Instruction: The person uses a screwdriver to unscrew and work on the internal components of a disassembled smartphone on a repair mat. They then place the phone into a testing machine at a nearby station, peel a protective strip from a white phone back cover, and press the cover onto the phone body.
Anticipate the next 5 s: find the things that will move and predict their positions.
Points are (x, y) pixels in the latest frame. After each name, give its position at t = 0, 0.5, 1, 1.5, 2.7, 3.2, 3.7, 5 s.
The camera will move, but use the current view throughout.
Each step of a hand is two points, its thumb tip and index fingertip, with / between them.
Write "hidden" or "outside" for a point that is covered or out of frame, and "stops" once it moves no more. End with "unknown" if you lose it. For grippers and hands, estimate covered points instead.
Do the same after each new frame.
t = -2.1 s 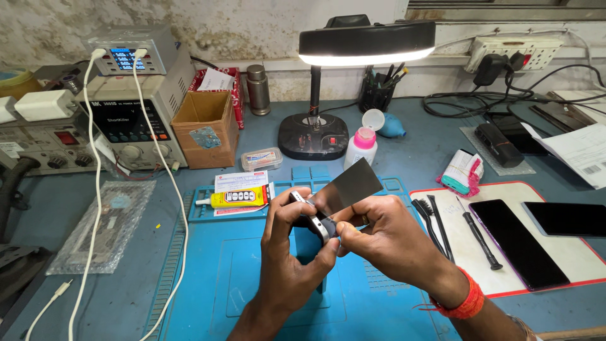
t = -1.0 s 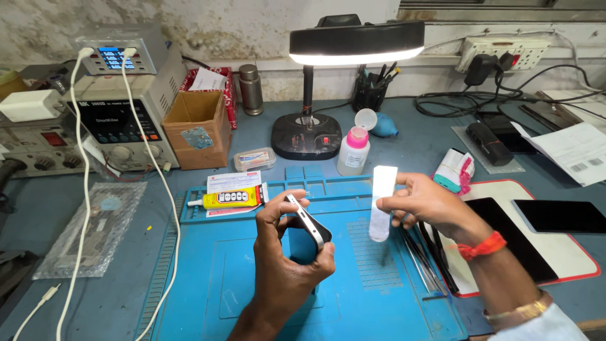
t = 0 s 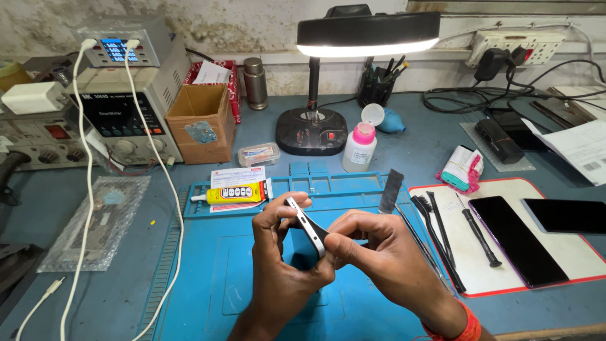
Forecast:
silver-edged smartphone body: (306, 232) (297, 234) (298, 230) (296, 229) (303, 236) (292, 237) (289, 231) (297, 231)
phone back cover with dark inner side: (319, 232) (311, 236) (313, 232) (312, 230) (319, 235) (314, 239) (299, 231) (316, 251)
left hand: (337, 250)/(294, 207) (320, 260)/(301, 214) (318, 256)/(302, 206) (314, 253)/(297, 200) (324, 247)/(292, 204) (310, 247)/(278, 207) (294, 230)/(274, 181) (299, 251)/(308, 194)
right hand: (330, 244)/(327, 248) (320, 239)/(325, 240) (323, 231)/(331, 232) (321, 231)/(328, 231) (315, 219)/(312, 232) (322, 221)/(323, 237) (331, 221)/(327, 193) (348, 246)/(350, 240)

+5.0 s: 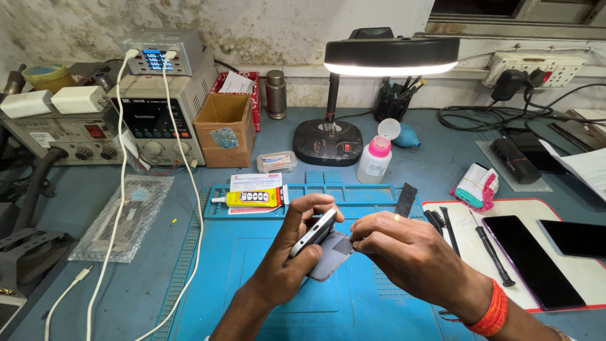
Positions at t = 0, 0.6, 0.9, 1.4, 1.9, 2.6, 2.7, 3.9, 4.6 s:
silver-edged smartphone body: (312, 236) (308, 235) (308, 236) (295, 232) (305, 225) (303, 227) (307, 226) (298, 240) (297, 245)
phone back cover with dark inner side: (330, 256) (328, 260) (327, 244) (320, 226) (328, 221) (332, 223) (333, 220) (327, 232) (325, 234)
left hand: (313, 255)/(325, 200) (307, 252)/(322, 198) (314, 250)/(316, 189) (316, 236)/(292, 196) (336, 235)/(302, 189) (331, 241)/(299, 187) (332, 245)/(298, 184) (329, 267)/(291, 207) (332, 269)/(292, 208)
right hand: (362, 254)/(365, 247) (367, 272)/(368, 263) (347, 232)/(351, 222) (316, 266)/(321, 259) (337, 247)/(340, 259) (347, 239)/(349, 251) (346, 242)/(350, 253) (343, 258)/(346, 252) unknown

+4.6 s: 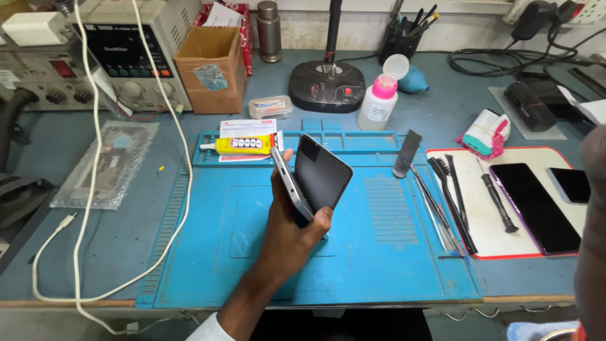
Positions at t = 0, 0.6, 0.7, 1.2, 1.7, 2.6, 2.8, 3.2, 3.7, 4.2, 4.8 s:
silver-edged smartphone body: (293, 188) (293, 189) (294, 189) (294, 191) (295, 191) (296, 190) (296, 190) (293, 190) (308, 200) (286, 202) (288, 205)
phone back cover with dark inner side: (322, 176) (324, 178) (324, 178) (328, 180) (335, 179) (336, 179) (336, 178) (332, 176) (328, 193) (299, 198) (301, 194)
left hand: (329, 212)/(287, 150) (330, 212)/(289, 150) (328, 213)/(289, 151) (331, 220)/(295, 156) (326, 221)/(292, 154) (324, 224)/(291, 153) (323, 223)/(291, 154) (324, 226)/(305, 172) (338, 236)/(322, 190) (319, 225)/(309, 200) (323, 228)/(307, 200)

